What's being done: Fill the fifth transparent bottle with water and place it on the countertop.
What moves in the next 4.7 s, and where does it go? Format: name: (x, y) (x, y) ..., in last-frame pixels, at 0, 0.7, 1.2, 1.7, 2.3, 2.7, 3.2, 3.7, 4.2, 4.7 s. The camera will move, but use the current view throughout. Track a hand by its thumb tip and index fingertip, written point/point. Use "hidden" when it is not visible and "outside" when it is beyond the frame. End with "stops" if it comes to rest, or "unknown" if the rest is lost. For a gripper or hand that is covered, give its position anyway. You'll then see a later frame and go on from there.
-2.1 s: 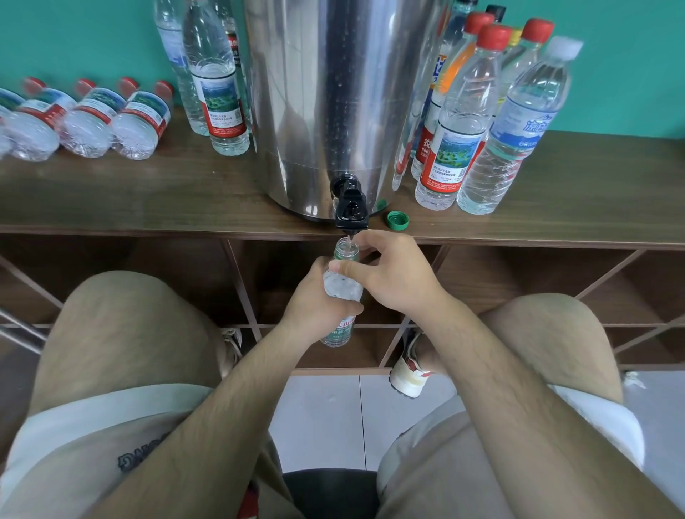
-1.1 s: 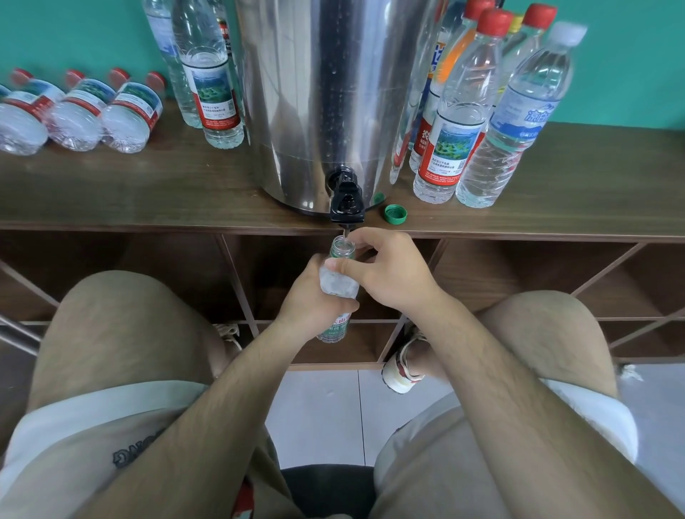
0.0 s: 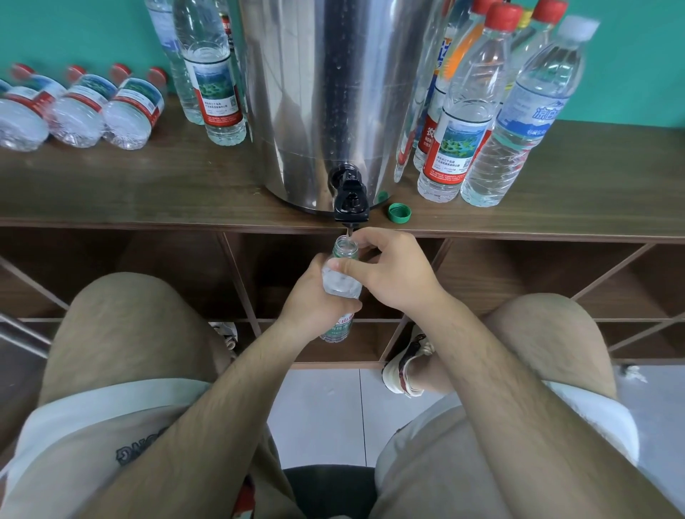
green bottle cap: (399, 213) (399, 213) (399, 213) (399, 213) (399, 213) (399, 213) (399, 213) (399, 213) (399, 213) (369, 243)
black dispenser tap lever: (351, 203) (351, 203) (351, 203) (351, 203) (363, 201) (363, 202) (364, 200) (361, 171) (356, 156) (356, 156)
left hand: (359, 291)/(337, 260) (361, 292)/(339, 259) (365, 293)/(343, 258) (367, 293)/(346, 261) (365, 298)/(344, 265) (363, 298)/(342, 266) (364, 299)/(342, 264) (364, 298)/(343, 266) (366, 298)/(344, 259) (362, 305)/(339, 265)
right hand: (333, 259)/(339, 249) (334, 257)/(342, 246) (333, 256)/(342, 244) (357, 226)/(355, 200) (383, 209)/(367, 201) (386, 206)/(370, 190) (392, 208)/(373, 179) (379, 160)/(364, 158) (398, 216)/(424, 192) (364, 260)/(365, 225)

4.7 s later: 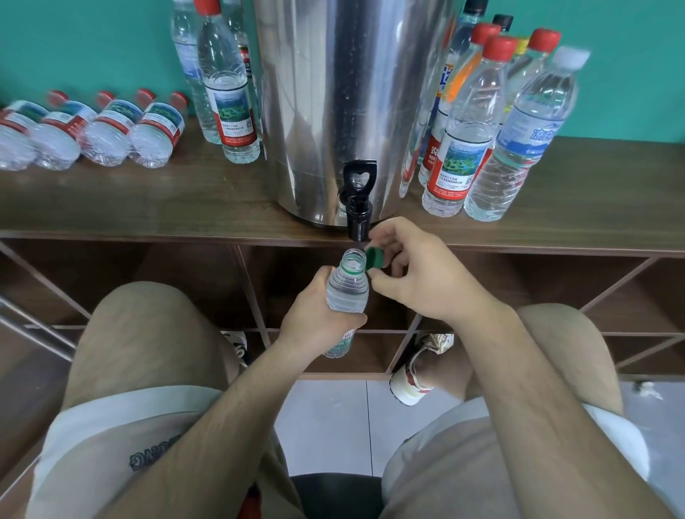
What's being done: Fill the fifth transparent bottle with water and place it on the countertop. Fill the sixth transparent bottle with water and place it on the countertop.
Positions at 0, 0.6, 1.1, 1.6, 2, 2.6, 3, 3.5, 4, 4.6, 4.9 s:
clear bottle with green label: (346, 304) (346, 337) (358, 352) (287, 259) (169, 118) (183, 101) (186, 88) stops
green bottle cap: (374, 257) (366, 294) (324, 228) (259, 123) outside (154, 14) (159, 5) outside stops
clear bottle with red label: (158, 132) (158, 132) (158, 132) (158, 132) (158, 132) (158, 132) (158, 132) (165, 122) (164, 148) (243, 234) (291, 311)
red bottle cap: (179, 100) (179, 100) (179, 100) (179, 100) hidden hidden hidden (158, 77) (137, 97) (160, 163) (260, 232)
left hand: (367, 317)/(346, 277) (370, 358)/(355, 315) (385, 367)/(378, 321) (320, 257)/(289, 201) (203, 104)/(138, 49) (202, 89)/(148, 44) (191, 93)/(167, 36) (143, 128)/(123, 77) (130, 156)/(131, 140) (217, 170)/(208, 203) (307, 283)/(273, 266)
right hand: (369, 273)/(370, 240) (374, 299)/(350, 277) (348, 269)/(398, 277) (238, 97)/(311, 151) (194, 136)/(193, 95) (182, 130)/(204, 86) (190, 112)/(211, 84) (150, 148)/(154, 111) (143, 177)/(154, 139) (238, 300)/(258, 256) (327, 300)/(334, 298)

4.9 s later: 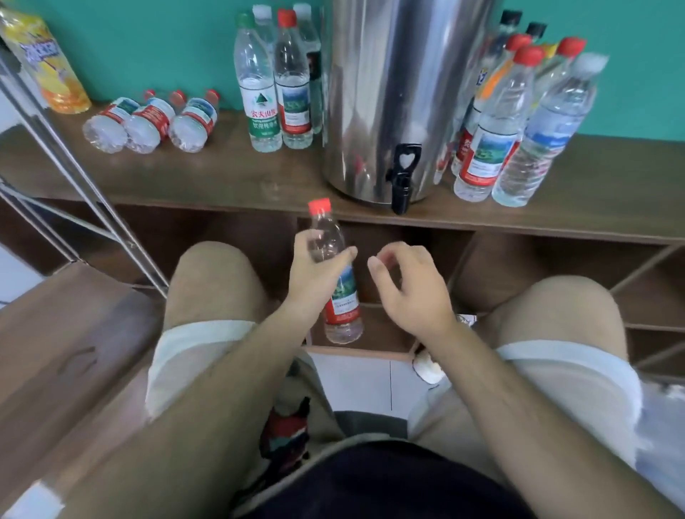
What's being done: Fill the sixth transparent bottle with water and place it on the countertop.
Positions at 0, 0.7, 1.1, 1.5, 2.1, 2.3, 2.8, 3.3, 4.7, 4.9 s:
clear bottle with red label: (336, 278) (339, 270) (355, 270) (373, 277) (382, 266) (383, 265) (385, 268) (382, 273) stops
red bottle cap: (319, 207) (377, 228) (409, 241) (456, 202) (441, 205) stops
black dispenser tap lever: (407, 158) (407, 158) (407, 158) (407, 158) (407, 158) (408, 160) (404, 192) stops
left hand: (357, 248)/(329, 234) (369, 280)/(378, 234) (381, 284)/(381, 233) (404, 273)/(388, 234) (407, 264)/(390, 224) (408, 265)/(392, 224) (411, 263)/(395, 221) (405, 272)/(392, 234) stops
right hand: (376, 258)/(379, 261) (407, 233)/(410, 270) (408, 245)/(407, 239) (445, 203)/(459, 193) (451, 164)/(442, 151) (395, 166)/(394, 138) (406, 209)/(408, 173) (382, 236)/(385, 228) (385, 239)/(386, 235) (386, 239)/(386, 235)

